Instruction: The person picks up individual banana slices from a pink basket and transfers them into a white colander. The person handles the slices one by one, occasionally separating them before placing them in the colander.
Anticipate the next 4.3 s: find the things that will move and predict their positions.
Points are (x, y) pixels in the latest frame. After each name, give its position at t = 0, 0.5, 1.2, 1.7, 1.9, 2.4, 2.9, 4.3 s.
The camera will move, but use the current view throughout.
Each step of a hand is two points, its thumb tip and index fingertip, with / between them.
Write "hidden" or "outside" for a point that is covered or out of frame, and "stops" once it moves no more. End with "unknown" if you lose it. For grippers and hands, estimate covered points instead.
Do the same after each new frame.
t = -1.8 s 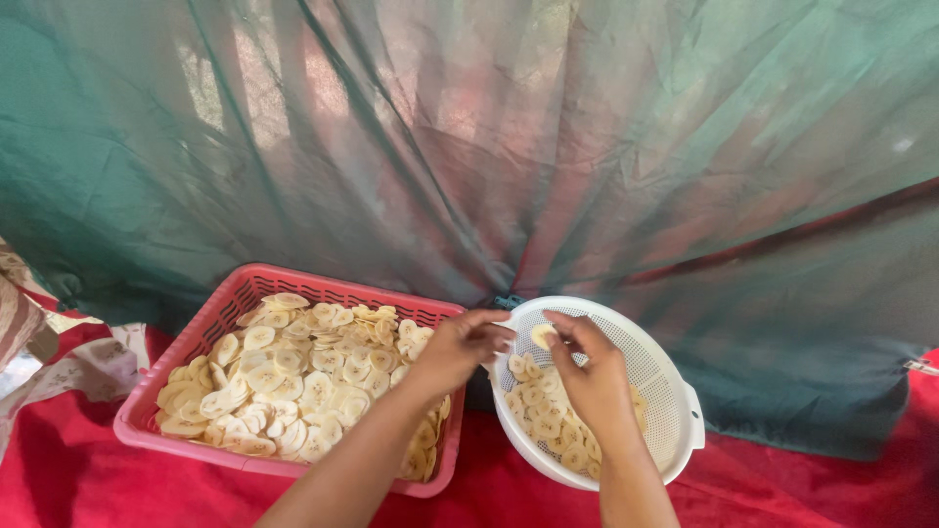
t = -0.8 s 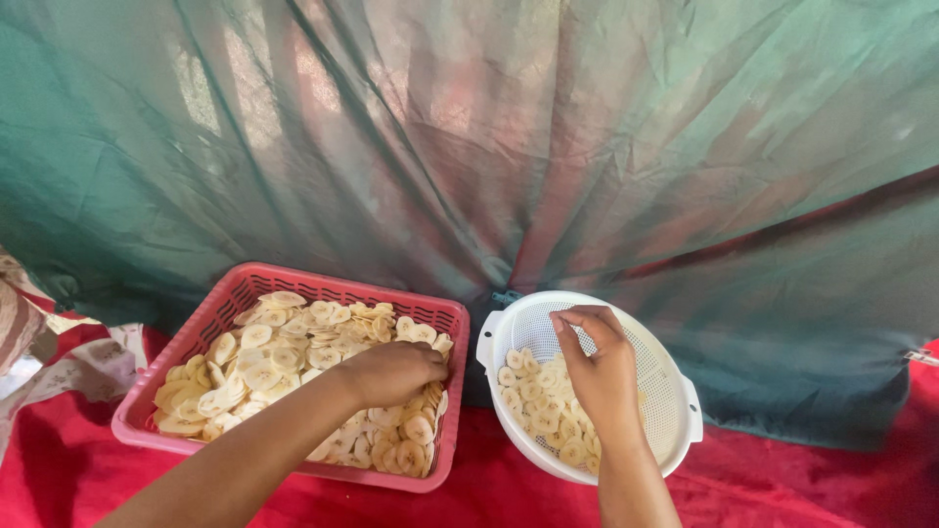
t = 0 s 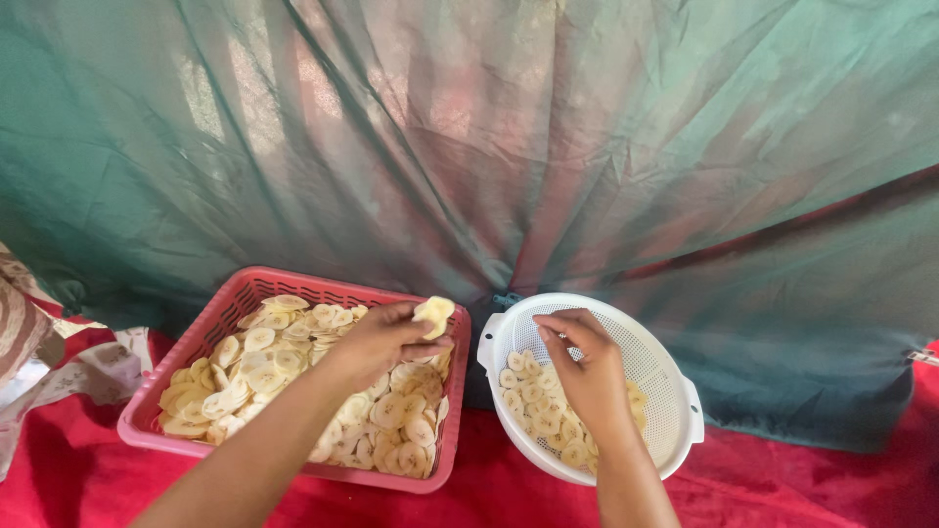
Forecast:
clump of banana slices: (433, 315) (523, 329) (513, 329) (514, 324) (506, 322) (508, 328) stops
left hand: (429, 322)/(441, 315) (517, 335)/(530, 331) (501, 328)/(519, 325) (507, 331)/(523, 326) (499, 324)/(515, 319) (513, 336)/(525, 326) (515, 339)/(524, 326) (505, 323)/(518, 323)
right hand: (540, 334)/(536, 317) (533, 335)/(534, 309) (526, 340)/(530, 314) (520, 350)/(527, 337) (563, 328)/(573, 310) (520, 341)/(520, 318) (534, 342)/(526, 321) (525, 345)/(528, 320)

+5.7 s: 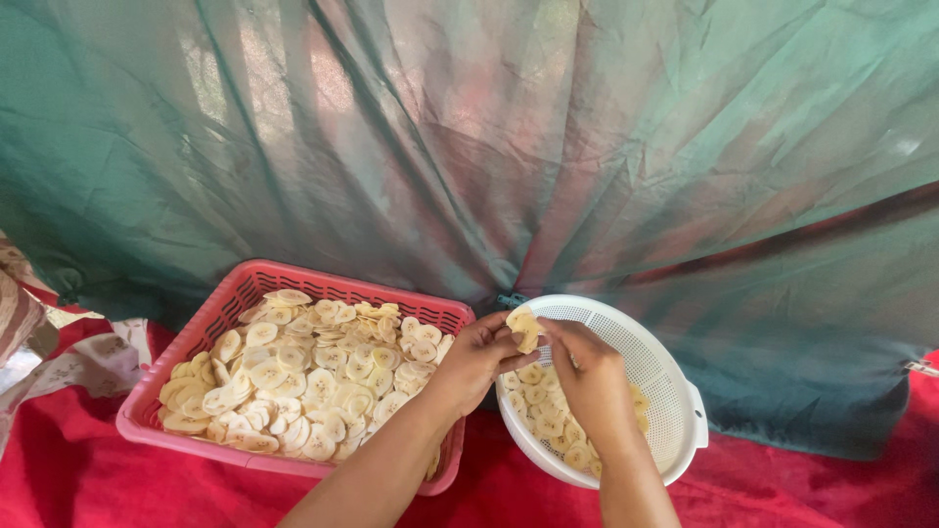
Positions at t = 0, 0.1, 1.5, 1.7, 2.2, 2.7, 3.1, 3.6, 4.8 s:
clump of banana slices: (524, 329) (524, 328) (516, 329) (523, 336) (521, 329) (518, 332) (524, 342) (538, 353) hidden
left hand: (521, 337)/(532, 322) (511, 326)/(529, 317) (522, 335)/(533, 325) (519, 342)/(532, 326) (519, 342)/(531, 326) (517, 338)/(527, 328) (528, 359)/(527, 332) (532, 357)/(524, 325) (319, 323)/(333, 309)
right hand: (553, 341)/(543, 318) (569, 332)/(563, 308) (531, 348)/(527, 327) (547, 343)/(539, 319) (533, 358)/(528, 329) (594, 326)/(588, 308) (536, 349)/(534, 325) (569, 334)/(574, 321) (590, 325)/(592, 314)

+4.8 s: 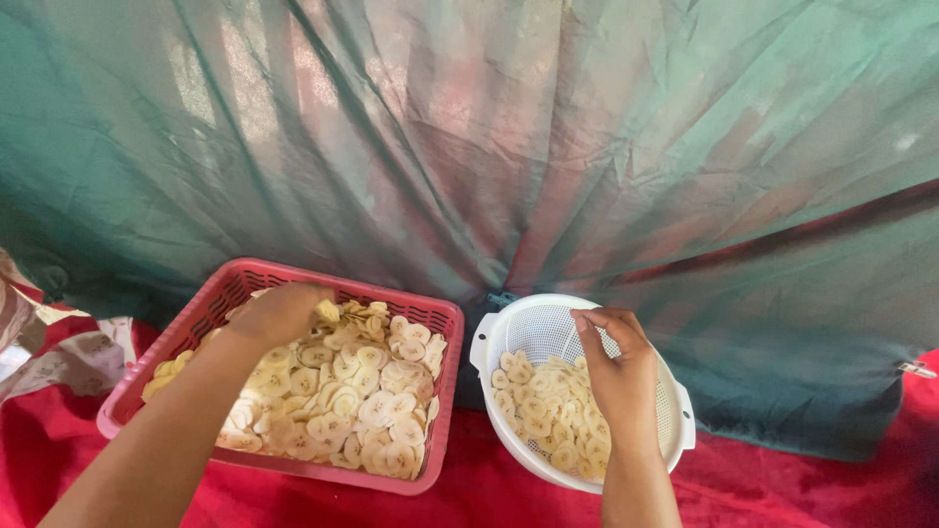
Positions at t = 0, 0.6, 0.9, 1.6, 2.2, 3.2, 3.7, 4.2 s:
clump of banana slices: (327, 311) (318, 269) (371, 259) (507, 320) (511, 319) (517, 326) (510, 316) (518, 331)
left hand: (313, 320)/(327, 306) (323, 270)/(305, 252) (369, 255)/(372, 246) (497, 315)/(513, 310) (491, 314)/(516, 304) (505, 327)/(526, 310) (501, 323)/(515, 302) (519, 340)/(526, 319)
right hand: (577, 323)/(579, 311) (563, 325)/(561, 316) (541, 334)/(539, 315) (542, 337)/(545, 312) (515, 348)/(525, 327) (522, 350)/(528, 319) (555, 336)/(557, 326) (538, 343)/(535, 326)

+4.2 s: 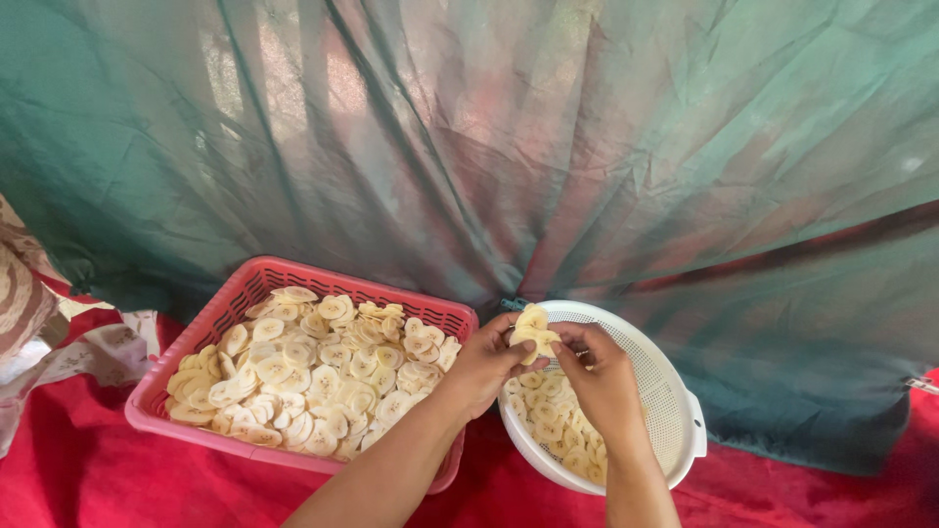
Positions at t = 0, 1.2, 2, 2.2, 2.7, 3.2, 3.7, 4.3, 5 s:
left hand: (533, 343)/(539, 322) (518, 333)/(539, 313) (521, 337)/(532, 311) (521, 332)/(529, 309) (523, 334)/(535, 312) (530, 342)/(546, 331) (523, 338)/(539, 325) (516, 331)/(529, 312) (516, 328)/(532, 322)
right hand: (552, 346)/(550, 329) (552, 353)/(544, 338) (604, 328)/(604, 313) (557, 366)/(543, 335) (592, 338)/(594, 322) (555, 343)/(560, 309) (546, 361)/(540, 340) (544, 365)/(544, 335) (553, 355)/(558, 324)

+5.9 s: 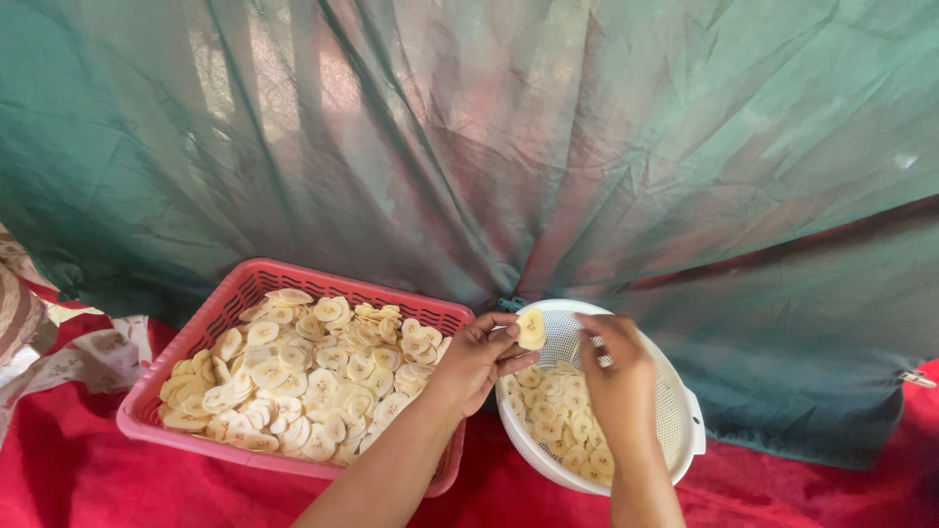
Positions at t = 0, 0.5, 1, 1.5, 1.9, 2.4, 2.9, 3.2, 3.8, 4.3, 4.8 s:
clump of banana slices: (530, 330) (537, 336) (536, 338) (540, 350) (537, 348) hidden hidden hidden hidden hidden hidden
clump of banana slices: hidden hidden hidden hidden (282, 297) (282, 297) (278, 283) (276, 277) (521, 332) (514, 330) (510, 335)
left hand: (514, 326)/(525, 325) (524, 337)/(534, 335) (528, 349)/(532, 333) (532, 347)/(542, 334) (531, 360)/(525, 316) (485, 316)/(490, 293) (282, 300)/(300, 291) (267, 288)/(281, 268) (496, 331)/(511, 323) (513, 340)/(517, 322) (502, 331)/(513, 316)
right hand: (581, 337)/(579, 314) (536, 352)/(543, 318) (546, 355)/(546, 315) (553, 350)/(552, 323) (592, 334)/(587, 316) (580, 333)/(577, 317) (595, 334)/(596, 320) (593, 335)/(592, 320) (526, 360)/(527, 337) (529, 355)/(529, 337) (592, 337)/(594, 326)

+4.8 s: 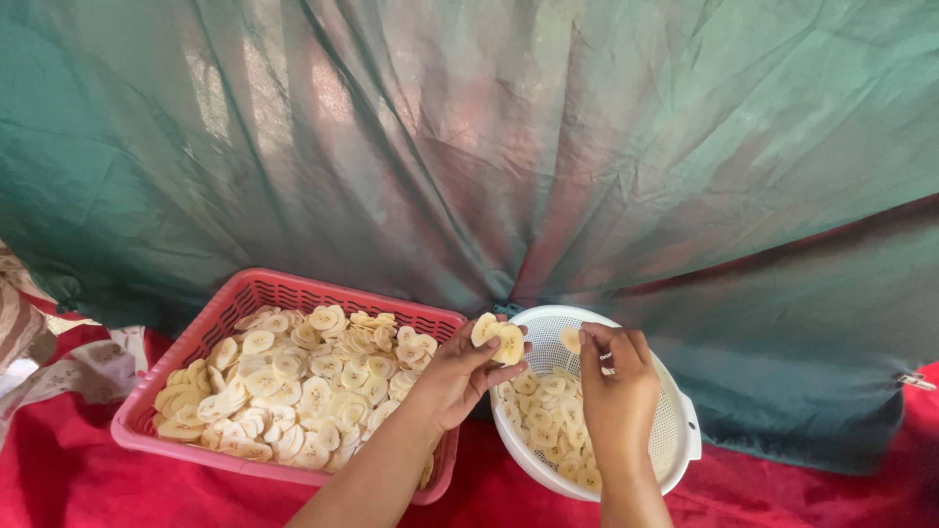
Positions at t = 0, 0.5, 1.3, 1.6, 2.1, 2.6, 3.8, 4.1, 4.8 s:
banana slice: hidden hidden (533, 345) (538, 340) (552, 335) (560, 332) hidden hidden hidden
right hand: (585, 341)/(587, 329) (517, 363)/(517, 342) (545, 345)/(541, 336) (556, 341)/(553, 328) (566, 344)/(558, 322) (573, 341)/(566, 324) (538, 353)/(535, 338) (540, 354)/(537, 341) (561, 346)/(557, 341)

